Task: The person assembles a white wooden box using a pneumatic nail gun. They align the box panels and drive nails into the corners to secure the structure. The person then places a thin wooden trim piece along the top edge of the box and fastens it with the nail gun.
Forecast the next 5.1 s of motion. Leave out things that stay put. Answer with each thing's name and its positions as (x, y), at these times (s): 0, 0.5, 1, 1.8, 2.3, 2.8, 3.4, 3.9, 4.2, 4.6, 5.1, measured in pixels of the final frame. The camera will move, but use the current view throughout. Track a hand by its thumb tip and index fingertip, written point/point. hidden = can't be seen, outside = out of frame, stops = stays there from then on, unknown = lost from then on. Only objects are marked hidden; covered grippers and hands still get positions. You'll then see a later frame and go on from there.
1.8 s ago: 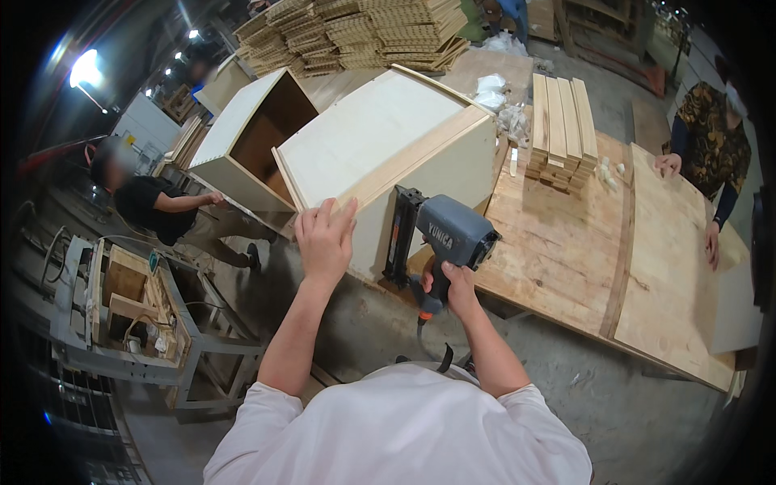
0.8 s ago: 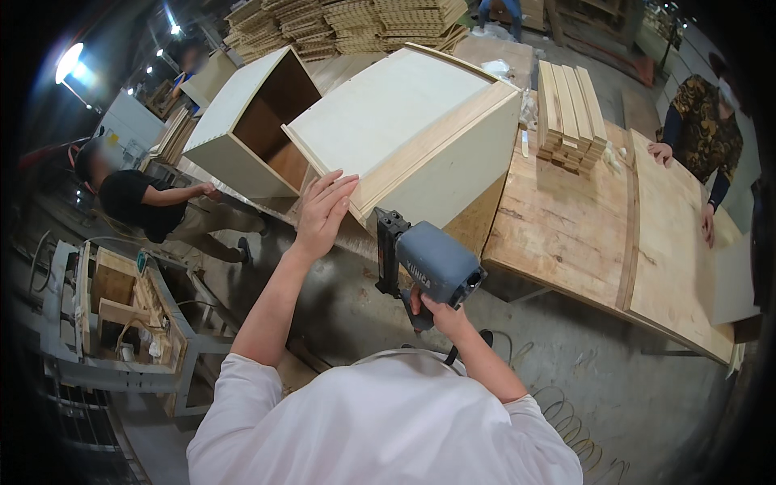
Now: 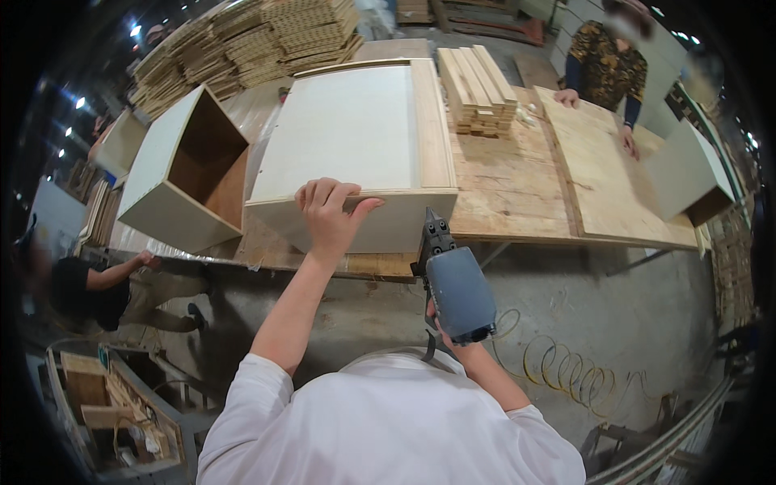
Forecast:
pneumatic nail gun: (453, 285) (452, 274) (498, 259) (493, 180) (506, 193) stops
white wooden box with wide trim: (354, 152) (348, 162) (330, 147) (330, 148) (286, 187) (523, 73) (664, 182) (636, 137) stops
white wooden box: (184, 170) (184, 170) (184, 170) (184, 170) (184, 170) (184, 170) (184, 170) (184, 170) (184, 170) (176, 171) (217, 171)
left hand: (373, 204)/(353, 193) (372, 203)/(353, 195) (290, 189)/(292, 197) (264, 224)/(233, 216) (240, 303)/(225, 283) (364, 145)/(347, 122) (622, 135)/(606, 110) (494, 146)/(496, 152) (293, 294)/(297, 294) (319, 397)/(327, 394) (288, 317)/(272, 316)
right hand: (431, 303)/(429, 285) (426, 296)/(433, 273) (476, 284)/(477, 272) (473, 192)/(478, 166) (388, 201)/(358, 212) (547, 179)/(526, 163) (641, 238)/(635, 236) (648, 188)/(652, 179) (373, 156)/(367, 151) (189, 201)/(195, 191) (283, 152)/(285, 150)

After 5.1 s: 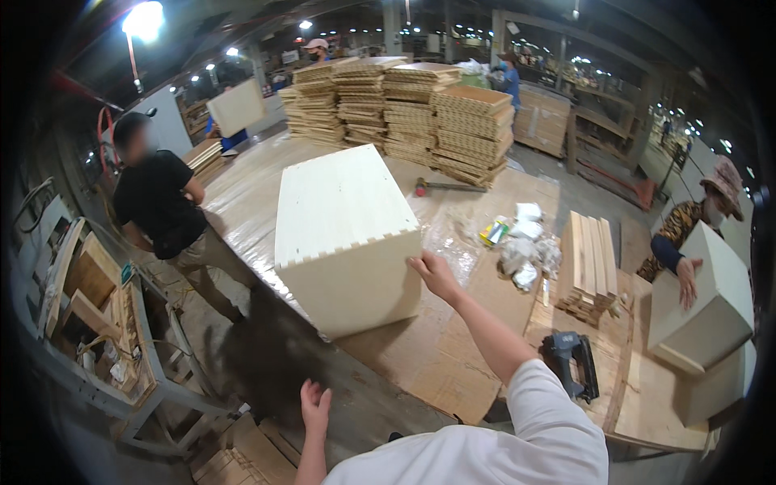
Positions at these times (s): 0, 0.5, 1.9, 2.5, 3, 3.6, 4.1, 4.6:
pneumatic nail gun: (567, 364) (575, 359) (638, 325) (619, 335) (607, 341) (560, 361) (514, 385) (591, 413)
white wooden box: (346, 240) (448, 288) (465, 302) (461, 307) (459, 312) (444, 323) (418, 340) (464, 298)
left hand: (333, 391)/(318, 380) (429, 401)/(422, 388) (421, 401)/(412, 396) (420, 400)/(413, 389) (420, 401)/(412, 382) (415, 408)/(406, 396) (382, 410)/(374, 402) (358, 240)/(360, 238)
right hand: (414, 260)/(415, 257) (558, 361)/(572, 347) (643, 315)/(637, 303) (630, 330)/(621, 316) (616, 344)/(606, 321) (585, 367)/(570, 337) (547, 394)/(532, 355) (581, 440)/(596, 408)

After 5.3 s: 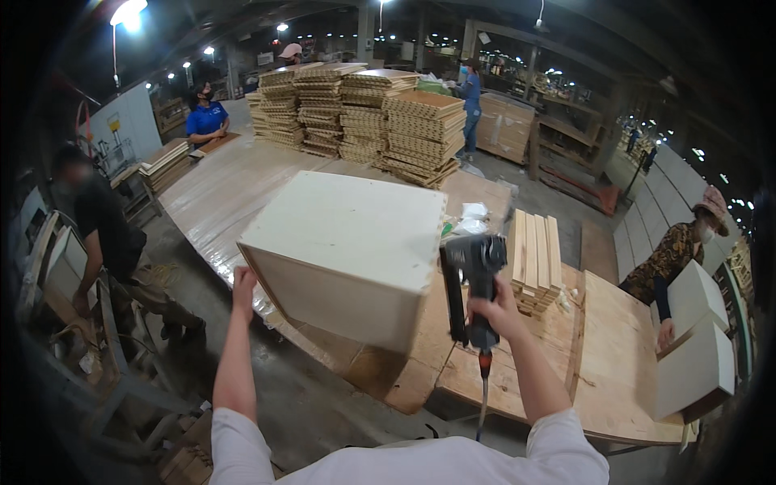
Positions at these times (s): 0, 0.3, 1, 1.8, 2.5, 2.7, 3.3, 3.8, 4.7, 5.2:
pneumatic nail gun: (474, 285) (531, 248) (552, 312) (538, 334) (473, 324) (434, 321) (354, 312) (436, 321) (543, 375) (543, 373)
white wooden box: (346, 255) (406, 250) (349, 283) (332, 303) (328, 299) (327, 300) (312, 304) (351, 302) (513, 295) (422, 221)
left hand: (260, 271)/(261, 269) (377, 376)/(359, 347) (347, 366)/(340, 356) (343, 368)/(344, 357) (348, 367)/(348, 353) (351, 366)/(350, 353) (354, 365)/(352, 357) (357, 331)/(371, 333) (378, 397)/(376, 389) (347, 201)/(339, 175)
right hand: (475, 301)/(477, 276) (529, 252)/(531, 240) (571, 316)/(565, 301) (560, 334)/(550, 320) (486, 338)/(477, 315) (445, 341)/(444, 322) (365, 333)/(369, 314) (456, 348)/(449, 306) (540, 374)/(544, 366) (539, 375)/(546, 366)

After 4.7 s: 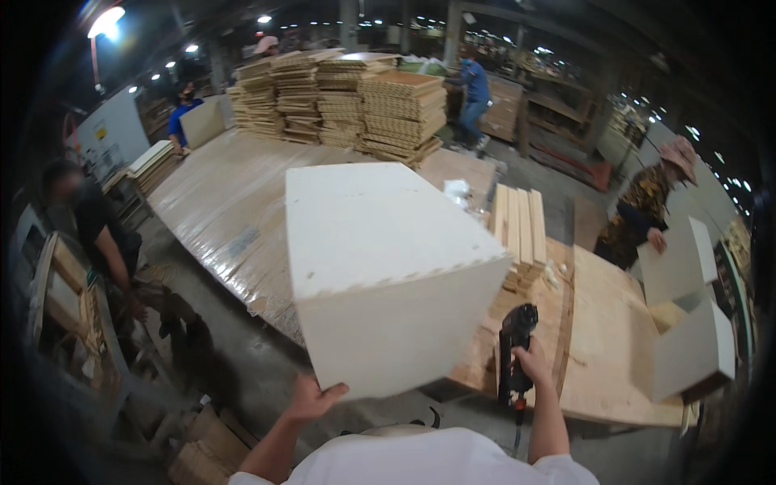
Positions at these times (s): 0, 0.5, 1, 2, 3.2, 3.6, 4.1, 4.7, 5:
pneumatic nail gun: (517, 349) (517, 347) (518, 350) (549, 263) (431, 272) (409, 276) (330, 288) (543, 331) (522, 356)
white wooden box: (388, 273) (353, 199) (332, 218) (359, 258) (344, 258) (340, 258) (318, 259) (328, 268) (272, 282)
left hand: (340, 383)/(338, 375) (285, 184)/(278, 158) (297, 284)/(299, 274) (299, 245)/(314, 245) (299, 241)/(314, 246) (303, 240)/(317, 244) (305, 240)/(322, 241) (259, 276)/(278, 266) (226, 309)/(234, 287)
right hand: (513, 349)/(517, 340) (513, 350)/(520, 340) (516, 356)/(522, 339) (564, 265)/(554, 251) (445, 293)/(443, 273) (425, 305)/(419, 271) (338, 321)/(344, 299) (541, 340)/(547, 323) (518, 358)/(525, 347)

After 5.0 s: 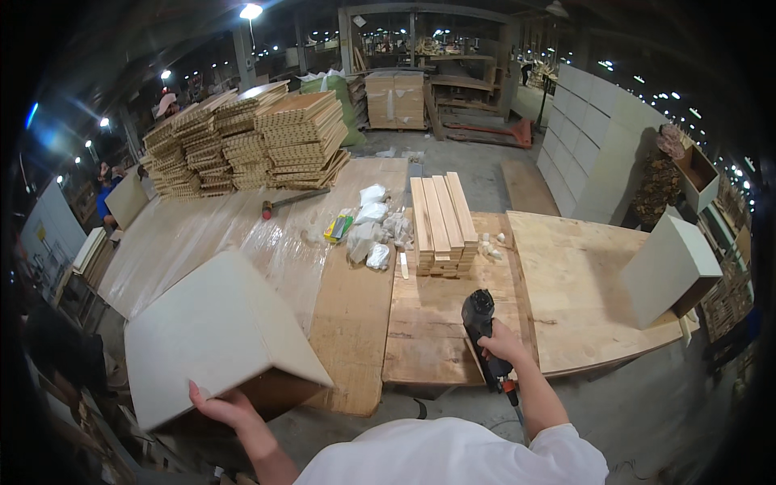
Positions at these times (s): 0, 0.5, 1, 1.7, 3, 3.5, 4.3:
pneumatic nail gun: (484, 337) (478, 334) (482, 333) (343, 243) (255, 310) (267, 322) (469, 335)
white wooden box: (218, 346) (203, 321) (224, 324) (245, 313) (237, 318) (234, 318) (262, 301)
left hand: (186, 383)/(188, 360) (249, 219)/(260, 202) (261, 415)/(252, 409) (294, 404)/(284, 403) (299, 405)/(287, 408) (294, 407)/(286, 403) (187, 307)/(191, 300)
right hand: (480, 341)/(484, 328) (475, 336)/(481, 327) (481, 335)/(483, 321) (341, 235)/(347, 224) (265, 323)/(265, 308) (277, 349)/(276, 323) (451, 348)/(461, 322)

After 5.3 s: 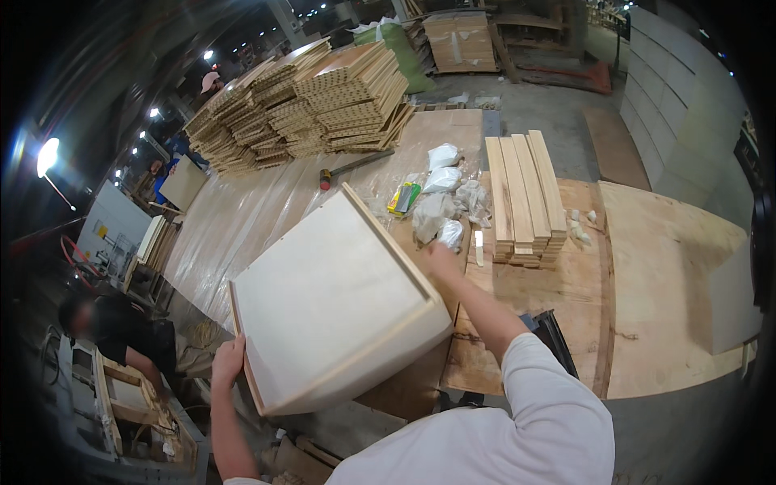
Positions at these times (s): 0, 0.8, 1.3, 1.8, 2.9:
white plastic glue bag: (450, 235) (471, 199) (283, 365) (277, 376) (427, 276)
left hand: (236, 333)/(235, 348) (268, 347)/(281, 345) (356, 415)/(362, 421) (347, 436)/(350, 440) (376, 416)/(376, 419)
right hand: (421, 249)/(428, 252) (480, 192)/(479, 173) (282, 363)/(282, 348) (273, 377)/(277, 364) (430, 257)/(442, 245)

